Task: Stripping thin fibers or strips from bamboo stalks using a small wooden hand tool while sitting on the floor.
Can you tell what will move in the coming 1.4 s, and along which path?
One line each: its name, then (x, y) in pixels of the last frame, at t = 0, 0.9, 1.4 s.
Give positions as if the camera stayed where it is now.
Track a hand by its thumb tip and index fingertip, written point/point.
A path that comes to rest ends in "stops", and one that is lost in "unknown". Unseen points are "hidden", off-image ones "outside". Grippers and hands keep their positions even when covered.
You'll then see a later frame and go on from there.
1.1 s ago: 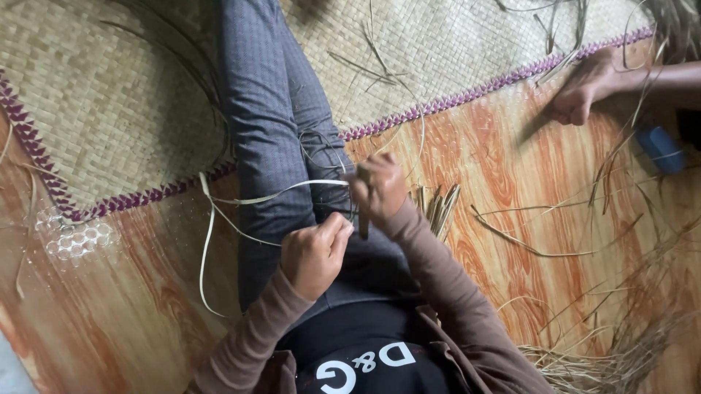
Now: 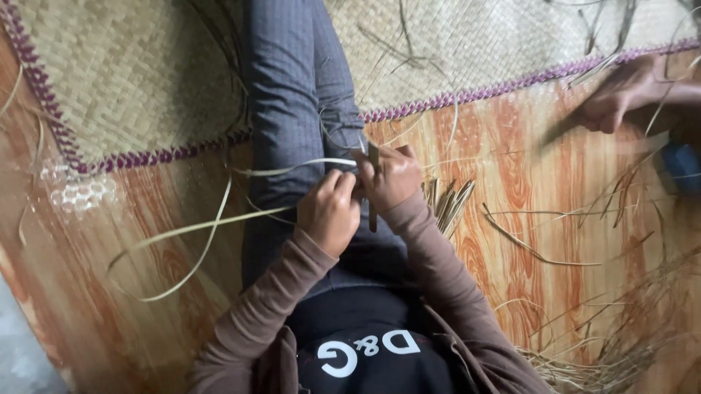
small wooden stripping tool: (372, 188) (381, 203) (407, 215)
long thin pale bamboo strip: (181, 230) (213, 210) (236, 221)
left hand: (355, 192)/(352, 192) (364, 200)/(359, 209) (355, 191)/(362, 197)
right hand: (356, 157)/(369, 172) (359, 174)/(373, 195) (405, 186)/(391, 193)

